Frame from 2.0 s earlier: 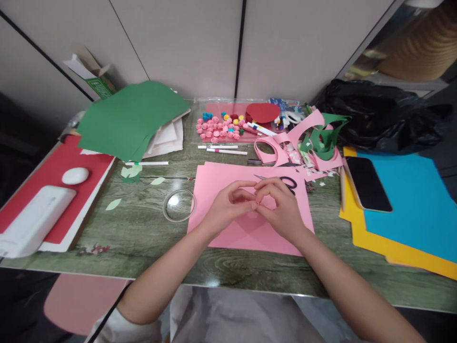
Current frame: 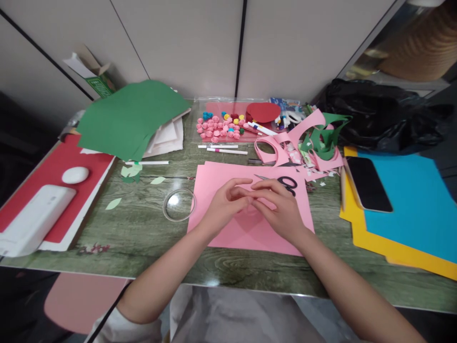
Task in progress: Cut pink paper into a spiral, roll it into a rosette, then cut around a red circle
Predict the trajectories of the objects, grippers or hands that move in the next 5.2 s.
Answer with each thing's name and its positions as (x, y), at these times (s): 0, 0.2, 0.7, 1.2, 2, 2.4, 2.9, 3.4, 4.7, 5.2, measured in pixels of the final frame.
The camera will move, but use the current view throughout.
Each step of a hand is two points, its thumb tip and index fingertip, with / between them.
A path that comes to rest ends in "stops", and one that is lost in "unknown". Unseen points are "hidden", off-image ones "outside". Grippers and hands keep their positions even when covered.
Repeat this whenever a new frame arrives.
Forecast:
right hand: (255, 199)/(245, 196) (254, 198)/(249, 199) (253, 201)/(256, 204) (254, 199)/(248, 198) (254, 199)/(249, 199) (254, 199)/(253, 201) (252, 201)/(259, 204) (255, 201)/(251, 197) (257, 202)/(254, 198) (255, 201)/(249, 199)

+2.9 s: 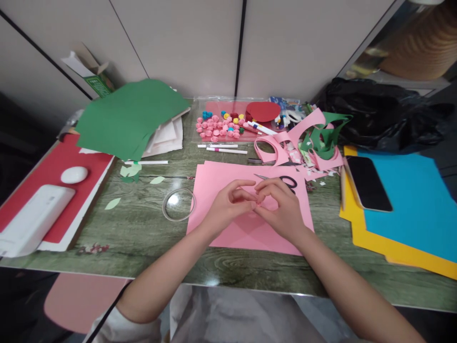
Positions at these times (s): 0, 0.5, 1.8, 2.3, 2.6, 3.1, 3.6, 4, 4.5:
right hand: (252, 201)/(259, 204) (255, 200)/(251, 197) (256, 201)/(254, 198) (255, 200)/(249, 199) (254, 200)/(257, 205) (253, 202)/(247, 200) (253, 199)/(252, 199) (253, 200)/(256, 205) (253, 201)/(243, 198)

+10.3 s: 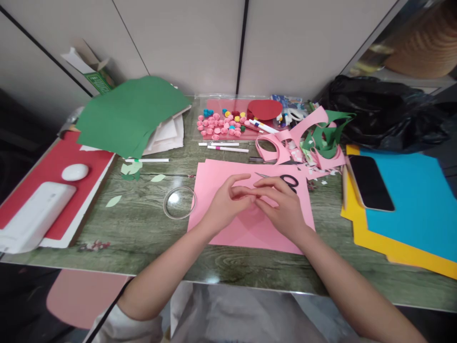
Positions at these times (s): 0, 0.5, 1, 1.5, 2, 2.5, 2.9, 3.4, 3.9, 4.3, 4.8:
left hand: (256, 197)/(250, 178) (255, 197)/(249, 177) (254, 200)/(253, 182) (255, 204)/(256, 185) (253, 207)/(257, 188) (259, 203)/(257, 185) (256, 202)/(255, 181) (260, 205)/(259, 183) (254, 204)/(256, 181) (260, 208)/(260, 184) (259, 204)/(258, 182)
right hand: (257, 196)/(247, 193) (257, 197)/(246, 191) (254, 199)/(246, 197) (253, 202)/(247, 201) (254, 205)/(249, 203) (254, 202)/(254, 200) (255, 204)/(248, 199) (253, 202)/(258, 202) (254, 204)/(247, 200) (254, 203)/(255, 203) (254, 203)/(256, 202)

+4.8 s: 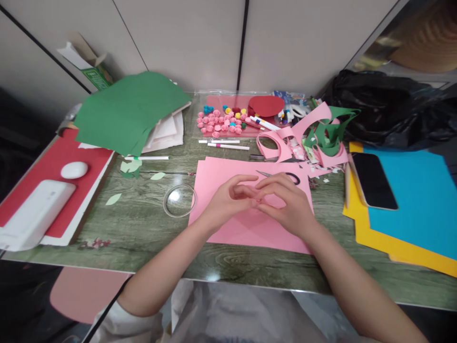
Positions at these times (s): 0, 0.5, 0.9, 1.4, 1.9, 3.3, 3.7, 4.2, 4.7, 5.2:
right hand: (255, 201)/(257, 201) (254, 202)/(247, 199) (255, 197)/(255, 198) (255, 203)/(246, 201) (255, 200)/(261, 202) (255, 197)/(255, 197) (255, 199)/(260, 203) (256, 199)/(246, 198) (255, 198)/(251, 197) (257, 197)/(252, 196)

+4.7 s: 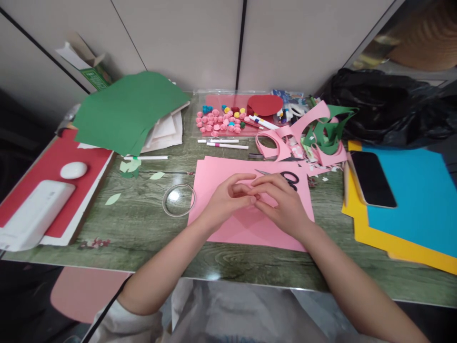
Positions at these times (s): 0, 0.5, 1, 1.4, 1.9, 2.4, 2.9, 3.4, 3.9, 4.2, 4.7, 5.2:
right hand: (254, 197)/(250, 196) (256, 195)/(250, 195) (254, 197)/(258, 200) (254, 199)/(243, 198) (252, 199)/(258, 201) (255, 198)/(249, 194) (255, 197)/(254, 195) (253, 198)/(258, 199) (255, 198)/(246, 194) (253, 196)/(257, 198) stops

